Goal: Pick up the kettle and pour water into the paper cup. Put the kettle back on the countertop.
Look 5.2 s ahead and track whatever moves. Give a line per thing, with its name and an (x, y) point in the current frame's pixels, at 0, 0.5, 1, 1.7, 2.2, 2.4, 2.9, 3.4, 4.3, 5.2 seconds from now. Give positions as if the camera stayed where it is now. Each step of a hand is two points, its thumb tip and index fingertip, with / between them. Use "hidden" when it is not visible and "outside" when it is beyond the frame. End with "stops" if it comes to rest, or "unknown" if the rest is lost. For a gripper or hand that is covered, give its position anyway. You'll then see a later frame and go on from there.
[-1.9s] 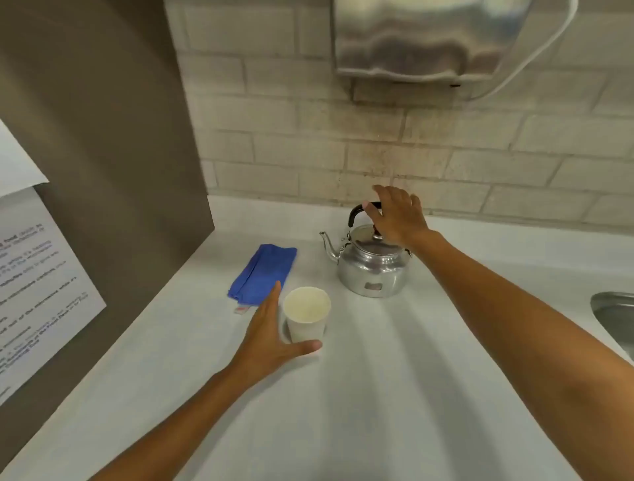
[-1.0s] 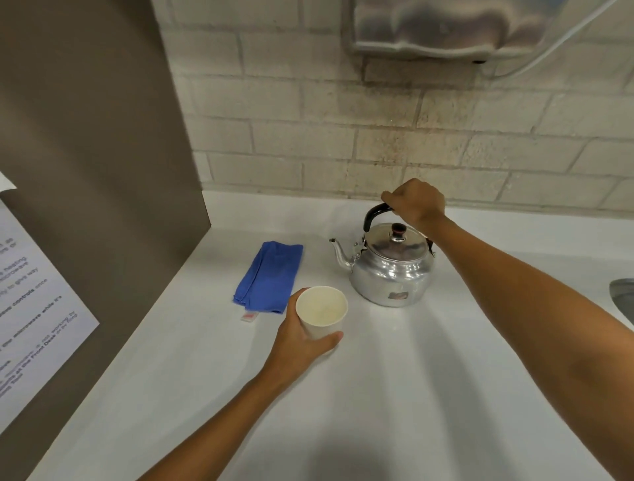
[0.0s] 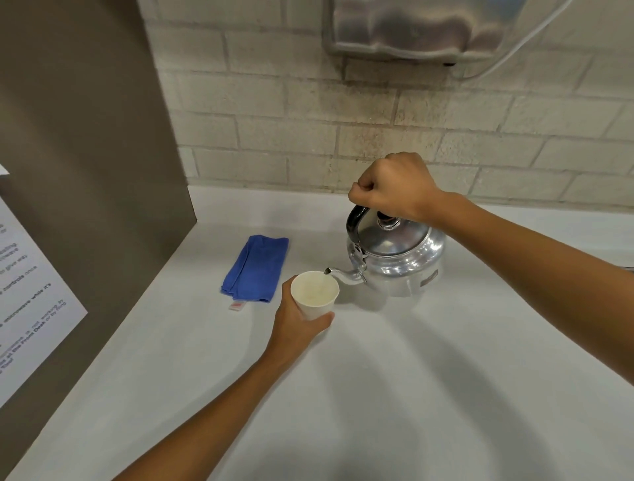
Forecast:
silver kettle with black handle: (396, 252) (392, 247) (390, 244) (391, 238) (397, 232) (397, 229) (401, 226) (403, 226) (398, 230) (375, 240)
right hand: (362, 184)/(388, 193) (353, 186)/(378, 194) (346, 186)/(369, 193) (344, 185)/(366, 189) (342, 179)/(367, 183) (342, 178)/(366, 182) (347, 177)/(368, 180) (349, 177)/(371, 180) (347, 177)/(371, 183) (370, 171)/(379, 187)

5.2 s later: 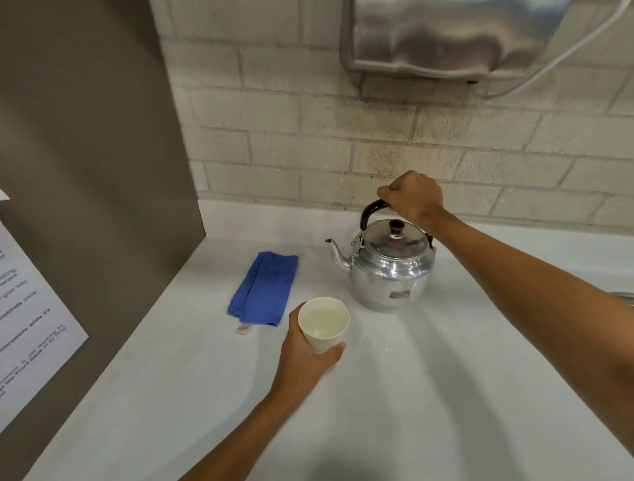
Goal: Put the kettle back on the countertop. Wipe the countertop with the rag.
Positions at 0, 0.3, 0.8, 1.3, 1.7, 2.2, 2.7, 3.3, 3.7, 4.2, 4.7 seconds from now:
silver kettle with black handle: (390, 264) (374, 262) stops
blue rag: (263, 288) (263, 288) (263, 288) (263, 288) (263, 288) (266, 287) (273, 315) (243, 329) (234, 400) (232, 424) (313, 460)
left hand: (347, 346)/(317, 306) (346, 347)/(317, 307) (347, 347)/(317, 308) (346, 353)/(312, 302) (255, 288)/(241, 255) (288, 280)/(276, 262) (293, 311)/(299, 288) (264, 322)/(266, 299) (256, 389)/(254, 351) (260, 409)/(251, 371) (292, 401)/(282, 360)
right hand: (386, 192)/(396, 208) (375, 195)/(383, 209) (374, 196)/(376, 212) (382, 204)/(394, 194) (367, 325)/(388, 304) (364, 330)/(386, 307) (364, 331)/(385, 307) (363, 333)/(383, 310) (365, 333)/(384, 310) (363, 334)/(384, 311) (384, 352)/(396, 321)

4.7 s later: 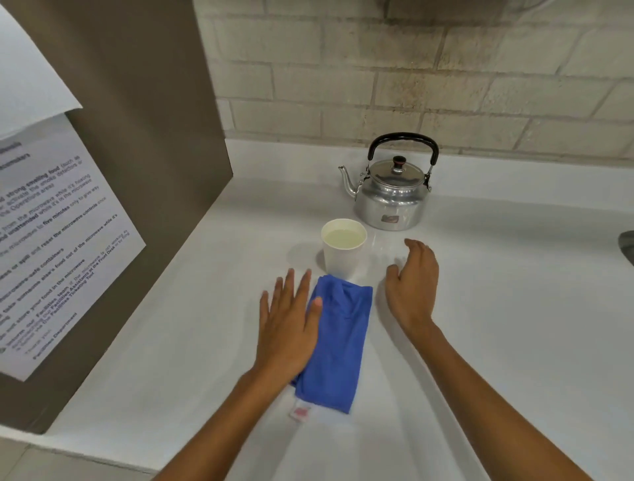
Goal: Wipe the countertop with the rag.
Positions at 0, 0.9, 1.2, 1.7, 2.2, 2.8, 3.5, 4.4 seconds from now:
blue rag: (333, 342) (393, 300) (410, 284) (390, 270) (405, 281) (411, 323) (284, 320) (264, 262)
left hand: (315, 297)/(306, 267) (306, 279)/(302, 254) (306, 278)/(300, 252) (307, 278)/(301, 251) (306, 279)/(299, 252) (305, 278)/(300, 253) (258, 255)/(246, 234) (286, 249)/(276, 229)
right hand: (397, 266)/(409, 240) (376, 290)/(393, 263) (397, 272)/(410, 247) (376, 265)/(370, 241) (399, 276)/(390, 252) (406, 310)/(412, 280) (268, 305)/(285, 274) (373, 270)/(383, 249)

